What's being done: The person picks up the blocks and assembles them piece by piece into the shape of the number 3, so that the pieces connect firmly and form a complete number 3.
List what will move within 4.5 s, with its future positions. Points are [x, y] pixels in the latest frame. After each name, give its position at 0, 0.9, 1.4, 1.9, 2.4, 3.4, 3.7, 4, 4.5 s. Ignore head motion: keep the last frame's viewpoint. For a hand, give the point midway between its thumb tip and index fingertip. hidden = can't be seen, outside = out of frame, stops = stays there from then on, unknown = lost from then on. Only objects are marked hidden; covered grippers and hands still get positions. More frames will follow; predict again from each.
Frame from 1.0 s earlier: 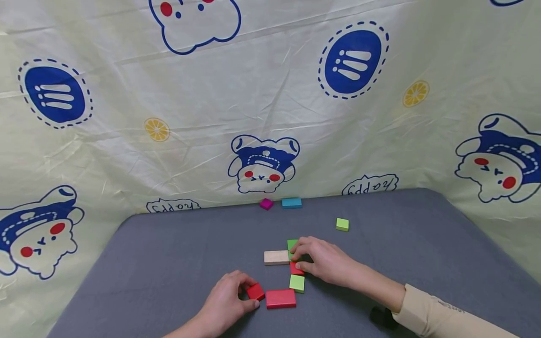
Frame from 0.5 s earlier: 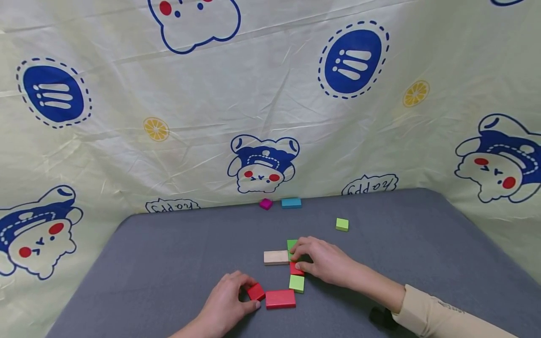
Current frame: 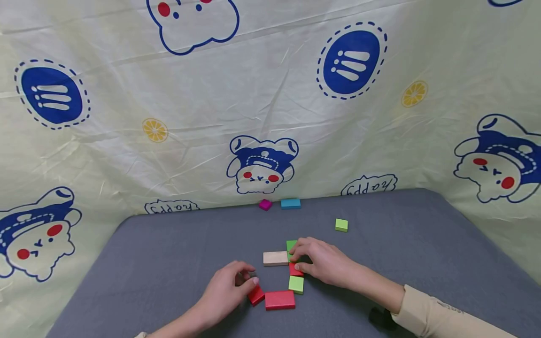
light green square block: [341, 225] [341, 225] [341, 225] [341, 225] [341, 225] [342, 223] [341, 224] [338, 223] [319, 225]
left hand: [268, 275] [279, 254] stops
right hand: [303, 265] [302, 265] [301, 264] [300, 261] [316, 244] [348, 224] [348, 223] [346, 222] [328, 224]

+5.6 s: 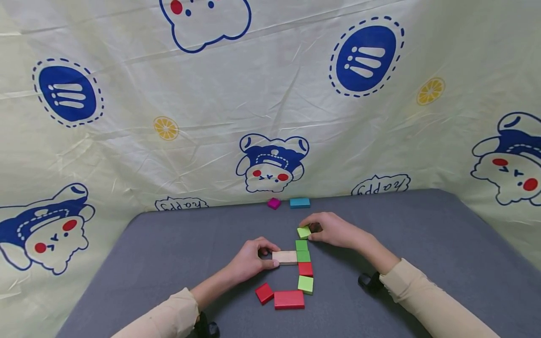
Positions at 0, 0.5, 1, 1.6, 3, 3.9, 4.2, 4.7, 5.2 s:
left hand: [289, 255] [289, 255] [289, 255] [289, 255] [289, 255] [290, 228] [291, 211] [298, 199] [307, 201]
right hand: [313, 232] [312, 230] [309, 231] [308, 231] [310, 260] stops

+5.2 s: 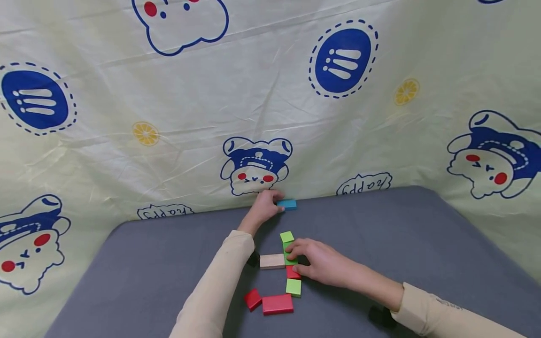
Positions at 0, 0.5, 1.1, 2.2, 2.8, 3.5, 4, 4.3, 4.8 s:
blue rectangular block: [287, 204] [285, 202] [273, 206] [269, 226] [271, 230] stops
left hand: [294, 202] [292, 201] [281, 205] [277, 224] [279, 229] [268, 211] [269, 206] [272, 206] [268, 209]

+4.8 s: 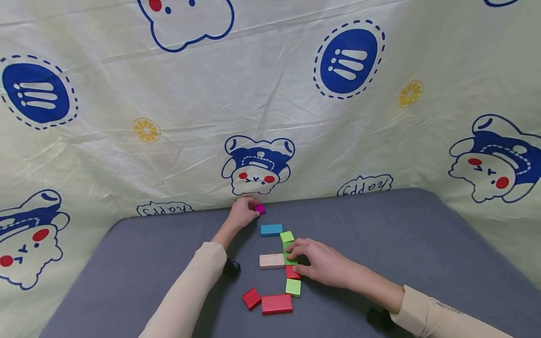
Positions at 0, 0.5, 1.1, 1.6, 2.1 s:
magenta square block: [259, 209] [257, 213] [249, 223] [252, 231] [253, 232]
left hand: [269, 208] [267, 212] [260, 221] [262, 230] [264, 232]

